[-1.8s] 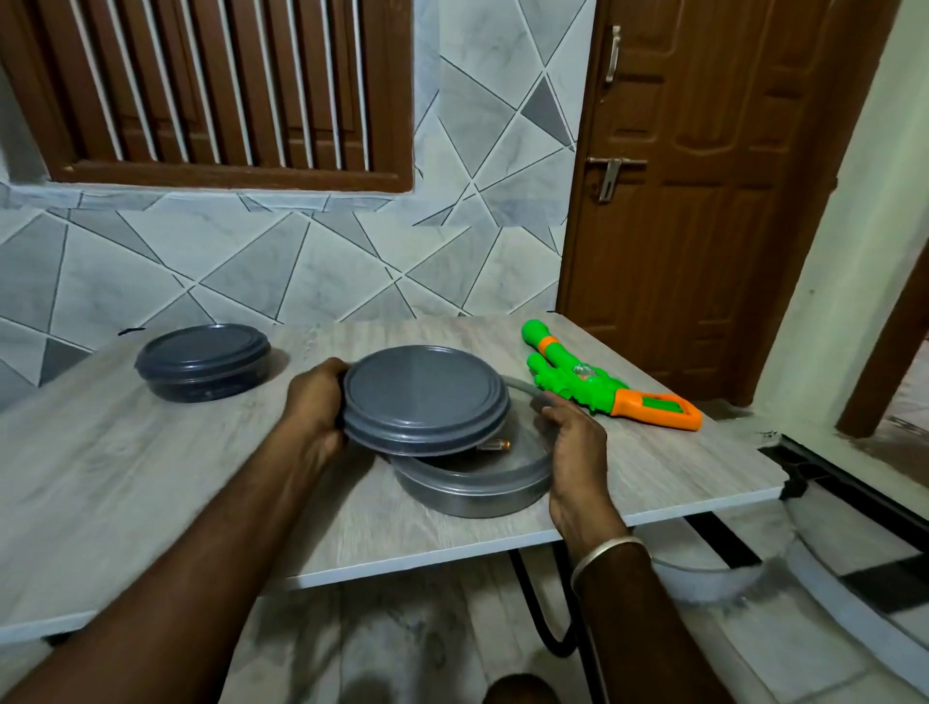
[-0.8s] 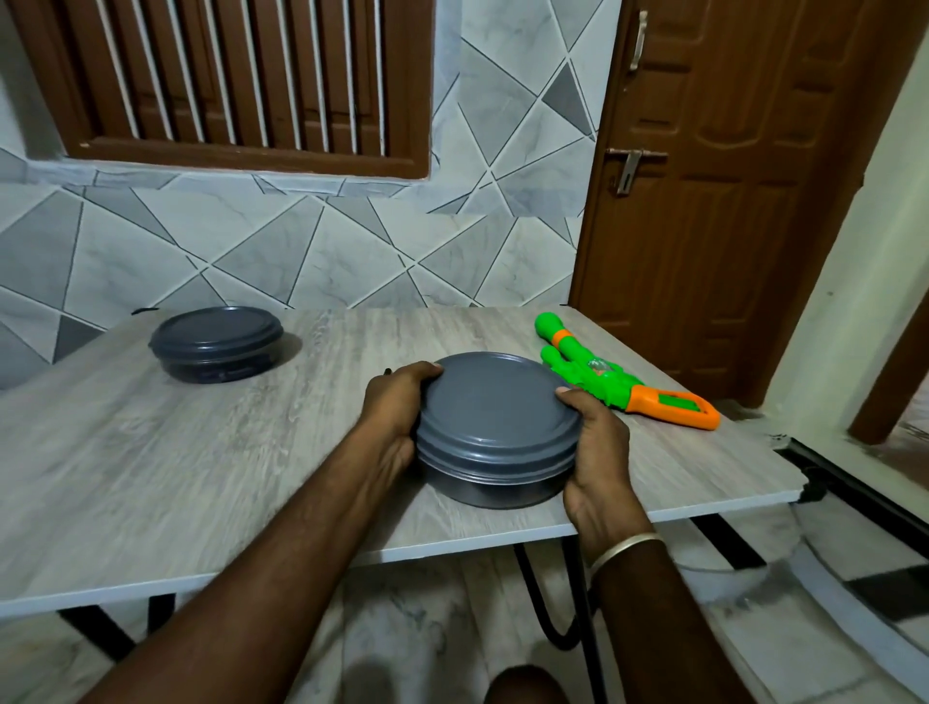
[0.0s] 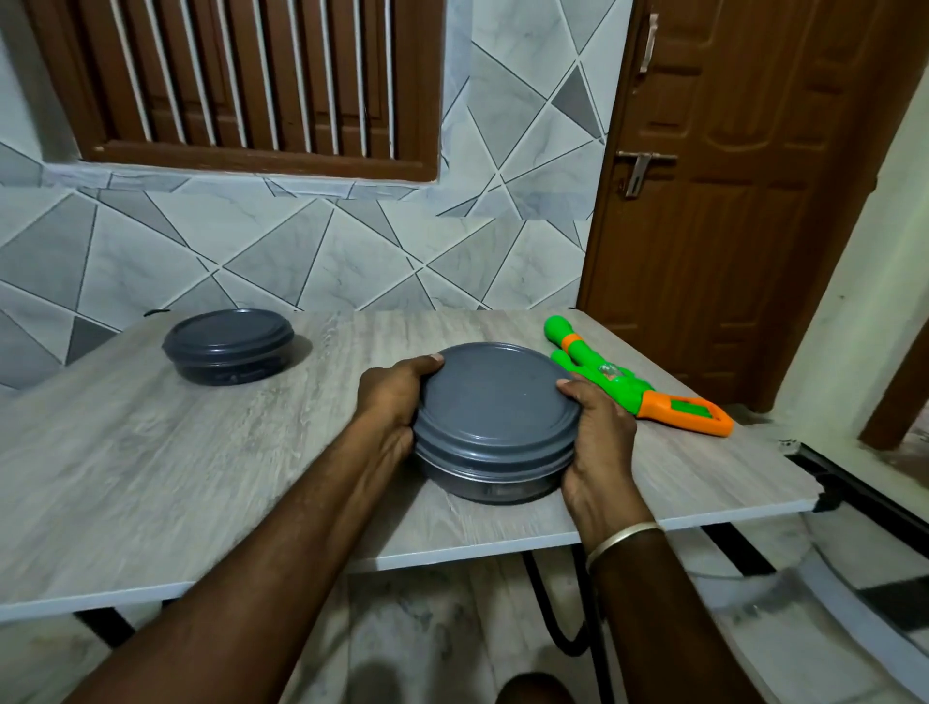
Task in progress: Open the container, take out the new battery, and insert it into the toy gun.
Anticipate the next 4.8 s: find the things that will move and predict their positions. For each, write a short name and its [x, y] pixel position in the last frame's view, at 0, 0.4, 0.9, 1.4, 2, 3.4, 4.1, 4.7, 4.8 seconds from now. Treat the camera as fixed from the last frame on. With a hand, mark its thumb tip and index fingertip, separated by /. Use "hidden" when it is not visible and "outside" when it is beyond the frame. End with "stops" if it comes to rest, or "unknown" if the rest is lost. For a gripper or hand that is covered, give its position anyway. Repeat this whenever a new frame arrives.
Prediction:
round translucent container: [493, 478] [441, 321] [402, 331] [402, 312] [412, 321] [394, 346] stops
round grey lid: [496, 401] [442, 267] [400, 294] [399, 272] [412, 281] [391, 310] stops
left hand: [444, 364]/[438, 373] [382, 248]/[392, 255] [356, 286]/[360, 291] [356, 267]/[358, 268] [398, 272]/[387, 286] [345, 296]/[356, 305] [217, 232]/[238, 255] [177, 321]/[170, 326] [180, 323]/[186, 330]
right hand: [551, 387]/[557, 375] [492, 257]/[501, 258] [434, 286]/[439, 288] [430, 255]/[426, 268] [439, 267]/[452, 282] [426, 305]/[418, 303] [340, 254]/[332, 262] [254, 321]/[273, 329] [252, 326]/[270, 330]

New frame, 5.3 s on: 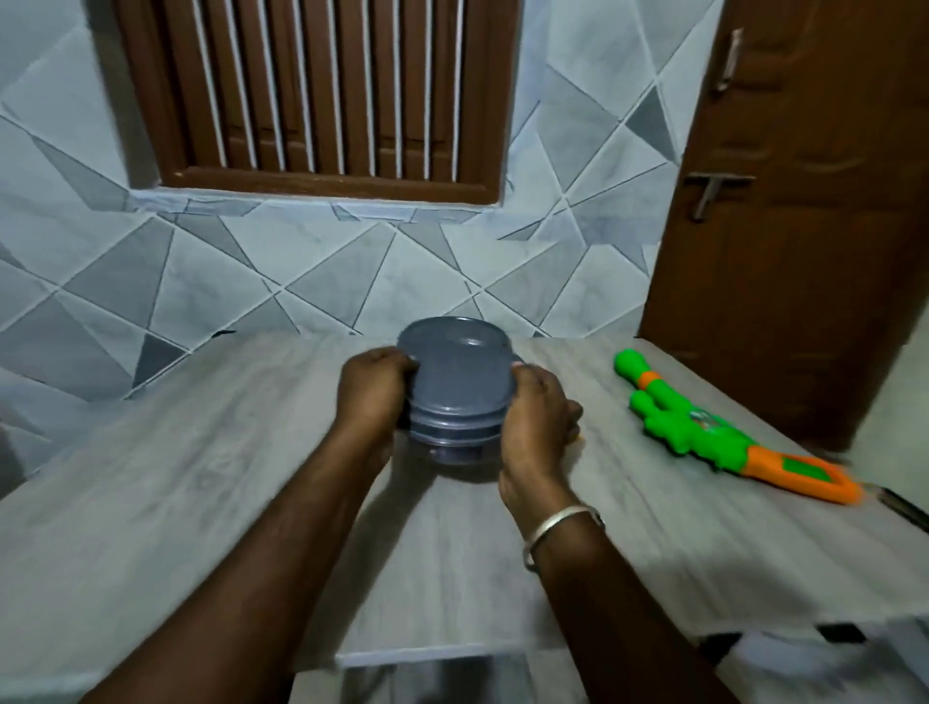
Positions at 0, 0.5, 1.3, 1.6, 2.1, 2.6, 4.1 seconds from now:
round translucent container: [456, 446] [570, 539] [520, 546] [499, 545] [484, 555] [479, 553] [477, 507]
round grey lid: [459, 382] [581, 468] [531, 475] [511, 474] [488, 481] [482, 480] [390, 388]
left hand: [412, 366]/[423, 363] [528, 434]/[529, 450] [500, 410]/[461, 412] [491, 408]/[443, 418] [467, 393]/[426, 421] [458, 395]/[426, 417] [407, 394]/[391, 393]
right hand: [521, 364]/[518, 366] [630, 458]/[624, 441] [577, 463]/[568, 464] [564, 456]/[554, 462] [543, 462]/[525, 454] [544, 459]/[525, 445] [554, 436]/[525, 434]

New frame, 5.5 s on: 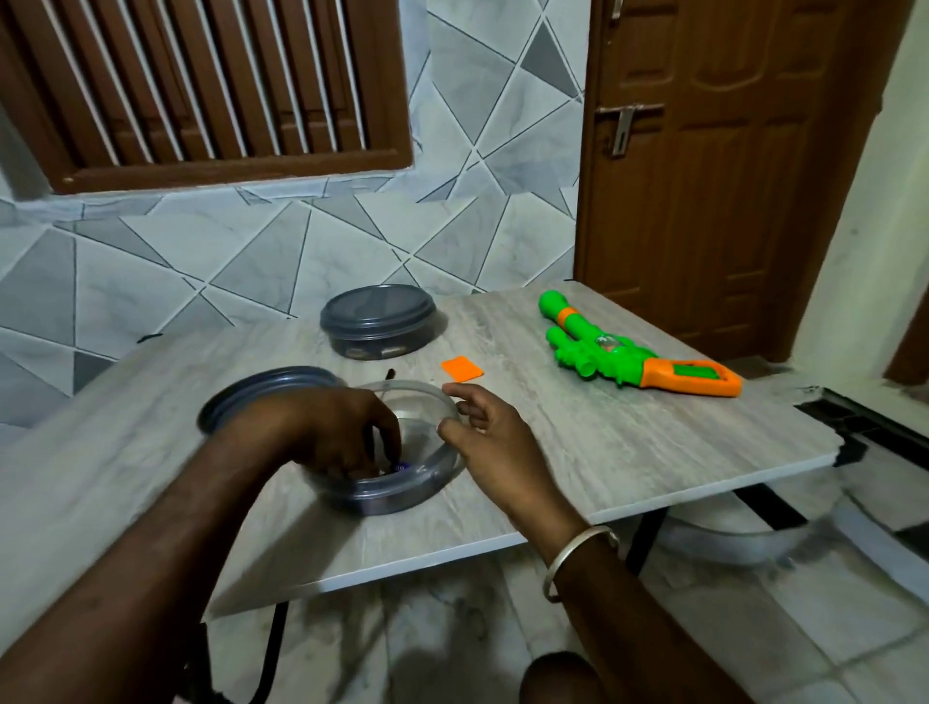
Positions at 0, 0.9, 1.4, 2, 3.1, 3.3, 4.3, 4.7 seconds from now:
round translucent container: [389, 457] [388, 468] [383, 468] [386, 468] [381, 437] stops
blue batteries: [398, 469] [434, 443] [435, 439] [439, 430] [458, 338] [509, 330] [545, 359] [526, 319]
green and orange toy gun: [615, 354] [615, 354] [615, 354] [615, 354] [615, 354] [600, 342] [569, 291] [527, 257]
left hand: [371, 472]/[402, 461] [423, 448]/[449, 429] [437, 445]/[455, 429] [432, 449]/[455, 424] [458, 338]/[468, 334] [517, 329]/[524, 325] [559, 342]/[567, 341] [542, 293]/[548, 290]
right hand: [437, 420]/[441, 386] [442, 417]/[443, 385] [450, 409]/[444, 380] [450, 397]/[445, 373] [508, 381]/[491, 357] [596, 338]/[596, 314] [568, 365]/[605, 344] [530, 357]/[569, 323]

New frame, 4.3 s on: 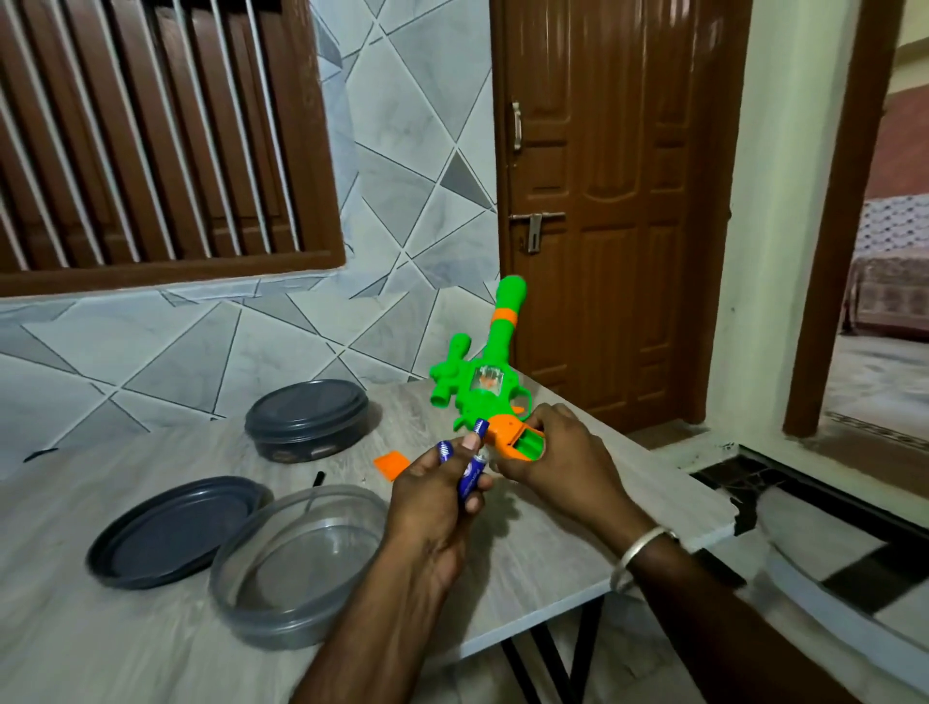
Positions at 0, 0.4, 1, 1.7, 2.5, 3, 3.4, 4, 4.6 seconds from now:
blue batteries: [466, 459] [442, 426] [435, 429] [450, 455] [438, 453] [446, 451] [469, 459] [456, 471] [438, 476]
green and orange toy gun: [489, 386] [443, 360] [482, 373] [496, 405] [511, 421] [514, 423] [516, 427] [506, 433] [509, 434]
left hand: [477, 442]/[484, 440] [454, 401]/[460, 397] [447, 407]/[450, 406] [457, 454]/[475, 427] [449, 430]/[440, 445] [457, 427]/[456, 444] [481, 455]/[491, 446] [469, 472]/[473, 471] [452, 452]/[460, 455]
right hand: [489, 461]/[522, 438] [449, 460]/[483, 424] [466, 433]/[439, 451] [476, 433]/[448, 469] [485, 445]/[448, 468] [483, 446]/[449, 469] [487, 441]/[458, 448] [472, 476]/[458, 474] [481, 472]/[461, 472]

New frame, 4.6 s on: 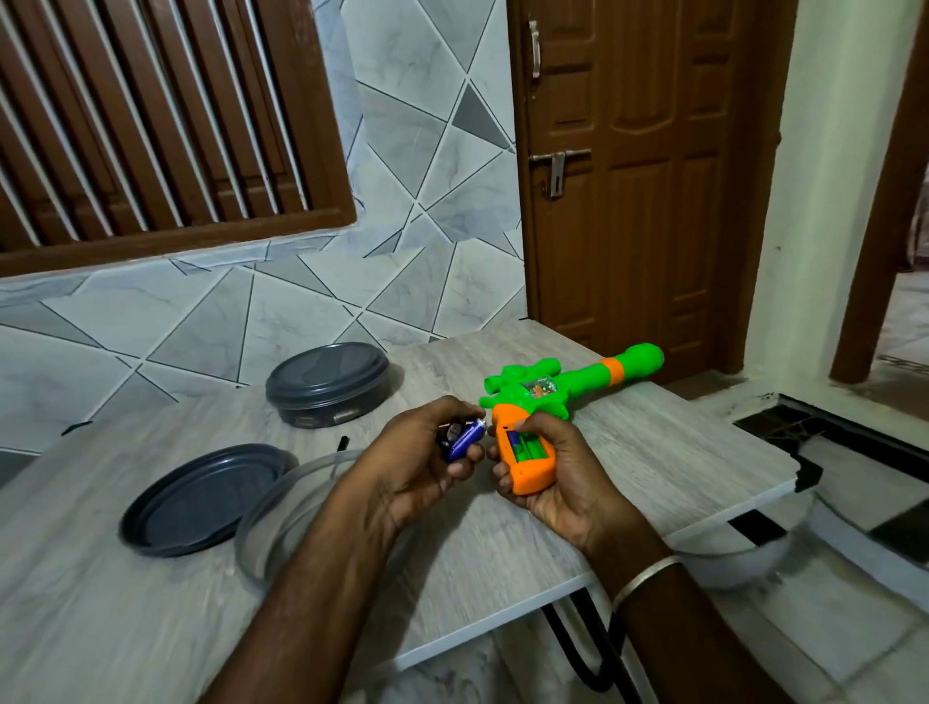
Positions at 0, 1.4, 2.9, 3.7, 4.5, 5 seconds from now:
blue batteries: [464, 438] [508, 429] [494, 447] [484, 399] [504, 408] [519, 415]
left hand: [479, 412]/[488, 415] [504, 424]/[508, 421] [510, 466]/[509, 454] [480, 401]/[499, 381] [497, 404]/[494, 394] [514, 431]/[518, 397]
right hand: [511, 432]/[489, 433] [509, 433]/[488, 428] [511, 431]/[487, 441] [528, 411]/[492, 432] [531, 408]/[492, 420] [531, 409]/[489, 412]

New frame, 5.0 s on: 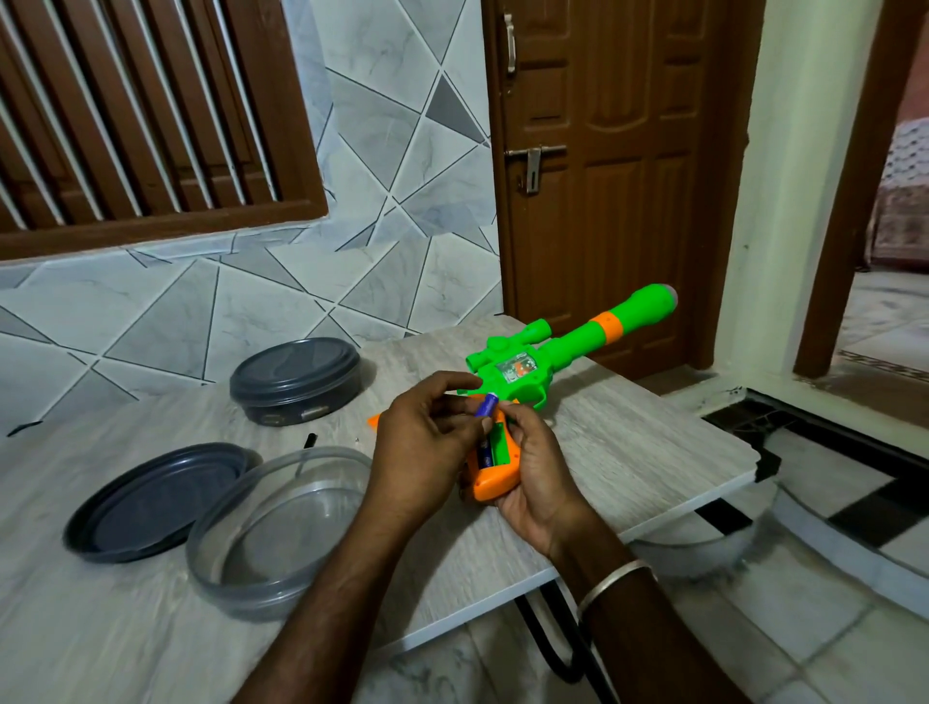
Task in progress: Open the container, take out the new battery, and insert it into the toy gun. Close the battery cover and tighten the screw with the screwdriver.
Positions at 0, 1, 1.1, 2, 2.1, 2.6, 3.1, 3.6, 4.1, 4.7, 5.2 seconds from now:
blue batteries: [486, 409] [496, 445] [497, 449] hidden hidden hidden [495, 442] [495, 443] [495, 442] [493, 442] [507, 441]
green and orange toy gun: [517, 370] [516, 369] [516, 369] [519, 373] [519, 373] [526, 373] [525, 371] [523, 373] [523, 374] [522, 367] [543, 365]
orange battery cover: [373, 422] [373, 422] [373, 422] [373, 422] [373, 422] [373, 422] [373, 422] [393, 421] [409, 418] [428, 373] [484, 432]
left hand: [481, 426]/[486, 391] [495, 416]/[493, 410] [499, 421]/[496, 415] [500, 433]/[502, 450] [499, 440]/[503, 455] [505, 430]/[509, 440] [395, 412]/[387, 403] [381, 426]/[358, 422] [405, 419]/[396, 414] [437, 370]/[416, 342] [472, 407]/[470, 406]
right hand: [500, 403]/[457, 406] [498, 407]/[463, 407] [503, 404]/[464, 408] [502, 402]/[463, 412] [500, 404]/[461, 414] [494, 406]/[466, 407] [494, 405]/[465, 430] [494, 404]/[465, 431] [493, 404]/[464, 431] [497, 399]/[462, 429] [520, 393]/[475, 407]

